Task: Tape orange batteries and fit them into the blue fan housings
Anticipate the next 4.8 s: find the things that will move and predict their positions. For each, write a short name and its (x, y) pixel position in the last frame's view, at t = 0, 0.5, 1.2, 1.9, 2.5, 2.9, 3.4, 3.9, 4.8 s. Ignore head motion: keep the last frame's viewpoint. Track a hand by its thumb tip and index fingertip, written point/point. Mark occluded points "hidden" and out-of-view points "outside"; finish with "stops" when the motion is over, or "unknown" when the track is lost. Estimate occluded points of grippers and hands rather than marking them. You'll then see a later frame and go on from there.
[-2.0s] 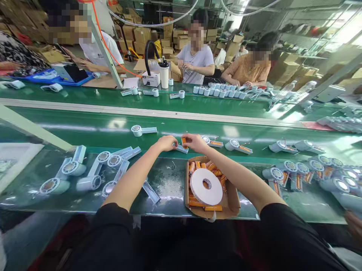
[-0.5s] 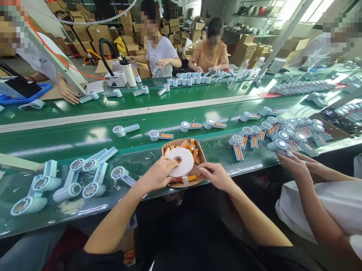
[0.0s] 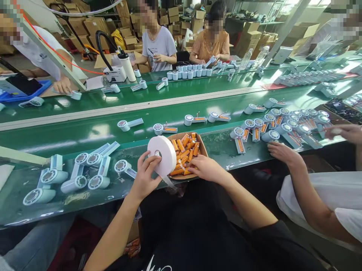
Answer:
white tape roll: (162, 156) (167, 161) (174, 166) (188, 161) (184, 157) (183, 159) stops
blue fan housing: (129, 124) (129, 124) (129, 124) (129, 124) (129, 124) (129, 124) (150, 121) (159, 133) (159, 129)
orange battery: (191, 165) (200, 150) (185, 160) (223, 134) (206, 143) (230, 130) (214, 138) (174, 119) hidden
left hand: (159, 169)/(162, 157) (160, 175)/(167, 162) (159, 175)/(175, 171) (186, 177)/(192, 171) (183, 170)/(185, 158) (180, 180)/(185, 161) (151, 125)/(153, 121) (159, 135)/(158, 132) (163, 129)/(161, 126)
right hand: (186, 173)/(188, 171) (206, 152)/(197, 151) (189, 167)/(185, 164) (220, 139)/(221, 136) (201, 146)/(206, 144) (230, 132)/(233, 127) (216, 143)/(222, 137) (179, 124)/(180, 114) (162, 133)/(161, 132)

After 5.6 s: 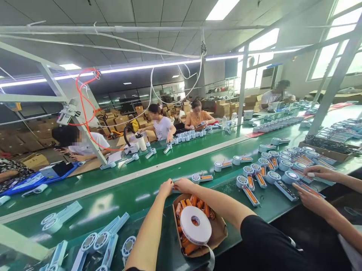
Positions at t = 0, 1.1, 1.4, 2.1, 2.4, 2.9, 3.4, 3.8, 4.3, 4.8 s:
white tape roll: (196, 224) (196, 224) (197, 225) (161, 225) (166, 233) (189, 244) (190, 249) (189, 248) outside (201, 223)
blue fan housing: (173, 186) (174, 183) (188, 175) stops
blue fan housing: (130, 248) (130, 248) (130, 248) (130, 248) (130, 248) (130, 248) (130, 248) (130, 248) (130, 248) (142, 256)
orange battery: hidden (176, 178) (191, 171) stops
orange battery: hidden hidden hidden hidden (197, 217) (206, 220) (204, 222) (207, 233) (233, 188) (233, 224)
left hand: (175, 187)/(172, 184) (173, 183)/(170, 182) (193, 214)/(192, 202) (168, 244)/(162, 231) (174, 251)/(165, 239) (181, 269)/(189, 248) (179, 269)/(193, 252) (178, 262)/(195, 255) outside/(220, 260) (147, 262)/(147, 253)
right hand: (175, 189)/(175, 188) (206, 201)/(203, 203) (221, 216)/(218, 219) outside (203, 229)/(195, 224) (208, 224)/(209, 231) (208, 221)/(212, 235) (207, 237)/(205, 237) (230, 191)/(232, 190) (238, 225)/(240, 215)

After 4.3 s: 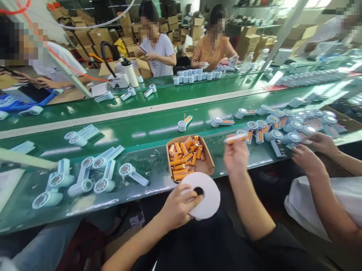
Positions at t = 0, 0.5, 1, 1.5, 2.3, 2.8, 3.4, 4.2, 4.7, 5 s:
white tape roll: (200, 195) (191, 162) (191, 162) (191, 162) (191, 162) (191, 162) (191, 162) (189, 158) (128, 161) (147, 164)
blue fan housing: (132, 173) (136, 177) (138, 169) (159, 130) (171, 132) (172, 130) (175, 131) (176, 127) stops
orange battery: (236, 139) (220, 165) (213, 161) (196, 148) (174, 127) (173, 131) (175, 128) (181, 123) stops
left hand: (194, 198)/(202, 186) (141, 180)/(142, 175) (132, 173)/(135, 173) (159, 139)/(157, 134) (173, 137)/(172, 137) (177, 128)/(175, 129) (180, 130)/(177, 129) (185, 173)/(191, 161) (146, 170)/(136, 162) (157, 176)/(150, 165)
right hand: (230, 140)/(230, 140) (225, 167)/(229, 160) (214, 166)/(223, 168) (201, 157)/(204, 145) (178, 132)/(176, 130) (175, 136)/(174, 135) (178, 136)/(178, 134) (210, 149)/(206, 153) (177, 174)/(177, 170) (180, 164)/(177, 162)

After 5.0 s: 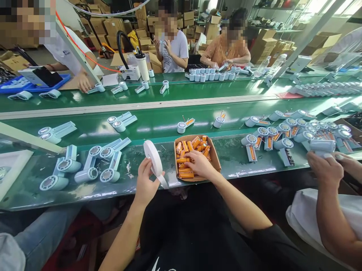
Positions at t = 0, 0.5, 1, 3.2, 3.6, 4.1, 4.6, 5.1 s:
white tape roll: (153, 159) (174, 164) (180, 170) (197, 167) (197, 167) (197, 167) (196, 163) (158, 147)
blue fan housing: (124, 123) (124, 123) (124, 123) (173, 126) (174, 129) (175, 129) (198, 120) (198, 120)
orange battery: (186, 154) (204, 160) (206, 162) (186, 122) (180, 129) (189, 127) (203, 124) (203, 124)
left hand: (161, 172)/(155, 160) (165, 178)/(176, 165) (167, 180)/(183, 172) (171, 134)/(170, 135) (177, 129)/(175, 128) (179, 126)/(176, 124) (192, 182)/(197, 169) (164, 162)/(161, 150)
right hand: (184, 162)/(182, 160) (202, 157)/(201, 145) (197, 159)/(192, 155) (184, 124)/(182, 120) (179, 130)/(174, 129) (175, 134)/(176, 133) (220, 159)/(215, 162) (184, 197)/(186, 198)

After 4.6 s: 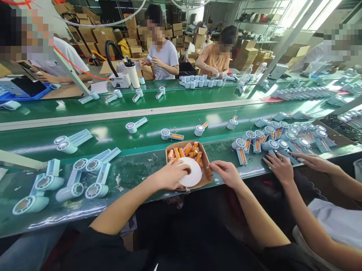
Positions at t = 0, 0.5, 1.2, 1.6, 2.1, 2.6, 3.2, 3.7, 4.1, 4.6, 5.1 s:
white tape roll: (189, 172) (149, 158) (162, 171) (169, 174) (180, 180) (184, 168) stops
blue fan housing: (135, 125) (135, 125) (135, 125) (135, 125) (135, 125) (135, 125) (160, 123) (165, 135) (168, 136) (169, 134) (173, 136)
orange battery: hidden hidden (192, 165) (189, 172) (199, 162) (229, 160) (229, 161) (172, 129) (173, 131) (174, 130) (176, 129)
left hand: (186, 192)/(191, 178) (156, 173)/(152, 161) (154, 188)/(164, 175) (159, 185)/(174, 176) (186, 198)/(188, 182) (162, 136)/(163, 135) (162, 131)/(161, 128) (168, 139)/(167, 137) (171, 138)/(171, 136) (174, 134)/(173, 131) (177, 134)/(174, 131)
right hand: (211, 166)/(208, 170) (177, 210)/(179, 211) (193, 160)/(192, 159) (189, 169)/(188, 167) (199, 161)/(199, 156) (229, 161)/(233, 151) (227, 163)/(228, 153) (173, 131)/(171, 127) (175, 135)/(173, 132) (174, 140)/(172, 138) unknown

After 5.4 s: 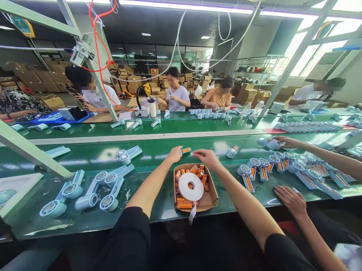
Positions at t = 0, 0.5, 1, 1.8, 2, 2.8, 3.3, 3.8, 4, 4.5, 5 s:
white tape roll: (191, 187) (192, 190) (164, 185) (160, 187) (160, 185) (166, 194) (172, 198) (181, 203) (193, 192) stops
blue fan housing: (182, 151) (185, 150) (185, 150) (189, 151) stops
blue fan housing: (131, 155) (131, 155) (131, 155) (131, 155) (131, 155) (131, 155) (131, 155) (131, 155) (131, 155) (167, 155) (172, 157)
orange battery: (186, 151) (190, 149) (190, 149) (193, 149) stops
orange battery: hidden hidden hidden hidden hidden (193, 183) (188, 190) (225, 165) (225, 165) (212, 167) (177, 153)
left hand: (184, 155)/(183, 150) (187, 202)/(194, 193) (163, 201)/(164, 188) (158, 202)/(161, 189) (161, 201)/(160, 189) (163, 211)/(167, 197) (162, 210)/(175, 203) (183, 220)/(187, 203) (186, 194)/(188, 182) (163, 160)/(166, 158) (170, 161)/(171, 162)
right hand: (193, 156)/(191, 158) (226, 198)/(222, 208) (183, 236)/(188, 241) (192, 152)/(196, 150) (189, 149)/(191, 149) (194, 179)/(190, 172) (185, 193)/(181, 183) (219, 166)/(221, 164) (225, 164)/(229, 159) (210, 169)/(219, 163) (176, 155)/(175, 151)

